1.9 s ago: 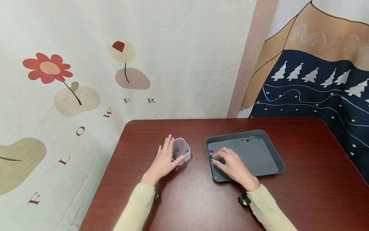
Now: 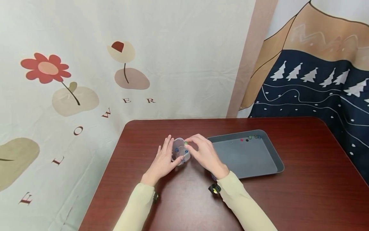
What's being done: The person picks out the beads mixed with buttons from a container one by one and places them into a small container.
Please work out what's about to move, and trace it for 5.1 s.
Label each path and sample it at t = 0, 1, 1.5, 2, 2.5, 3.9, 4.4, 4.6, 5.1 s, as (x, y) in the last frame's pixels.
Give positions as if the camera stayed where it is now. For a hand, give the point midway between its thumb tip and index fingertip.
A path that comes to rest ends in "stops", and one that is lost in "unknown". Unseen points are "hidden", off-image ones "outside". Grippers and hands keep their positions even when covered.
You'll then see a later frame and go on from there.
right hand: (180, 144) (174, 144) (180, 144) (198, 144) (208, 147) (205, 158) (205, 159) stops

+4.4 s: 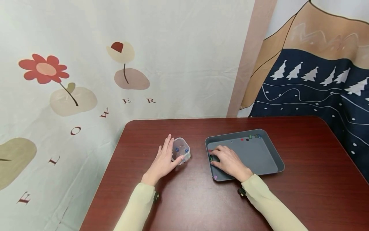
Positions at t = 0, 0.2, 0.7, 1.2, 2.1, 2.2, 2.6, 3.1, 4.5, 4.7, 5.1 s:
dark bead: (211, 158) (211, 158) (211, 159) (212, 157) (208, 151) (206, 151) (198, 148) (190, 145) (183, 146) hidden hidden
right hand: (206, 159) (206, 160) (206, 161) (207, 158) (202, 153) (201, 153) (192, 150) (184, 147) (177, 147) (183, 148) (201, 149)

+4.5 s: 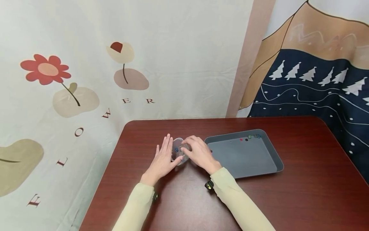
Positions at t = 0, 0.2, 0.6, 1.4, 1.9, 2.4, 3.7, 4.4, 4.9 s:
small clear plastic container: (179, 151) (180, 151) (184, 153) (186, 157) stops
left hand: (172, 148) (173, 148) (177, 150) (176, 155) (178, 157) stops
right hand: (176, 147) (182, 147) (200, 149) (236, 151) (241, 151) (249, 148) (244, 138) stops

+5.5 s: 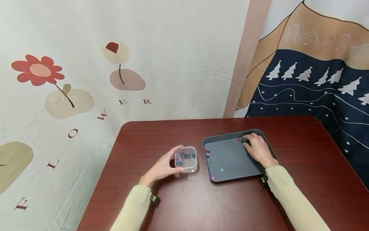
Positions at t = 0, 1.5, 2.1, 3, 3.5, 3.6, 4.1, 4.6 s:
green bead: (244, 141) (219, 145) (199, 149) (187, 154) (187, 155) (187, 155) (190, 164) (190, 164)
right hand: (239, 141) (214, 147) (193, 151) (181, 156) (181, 156) (181, 155) (190, 153) (221, 145)

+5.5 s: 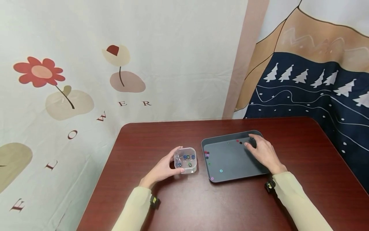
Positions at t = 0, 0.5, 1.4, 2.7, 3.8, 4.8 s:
dark green bead: hidden hidden (246, 139) (243, 142) (213, 149) (188, 153)
right hand: (243, 139) (243, 137) (240, 138) (239, 143) (207, 151) (182, 155)

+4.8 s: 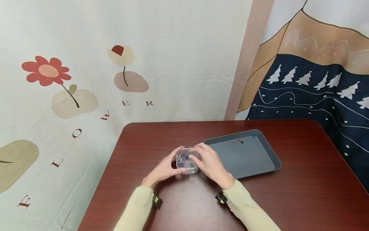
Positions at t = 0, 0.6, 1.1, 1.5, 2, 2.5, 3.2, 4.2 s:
right hand: (184, 155) (182, 157) (192, 152) (217, 142) (233, 139) (236, 141) (241, 138) (243, 137)

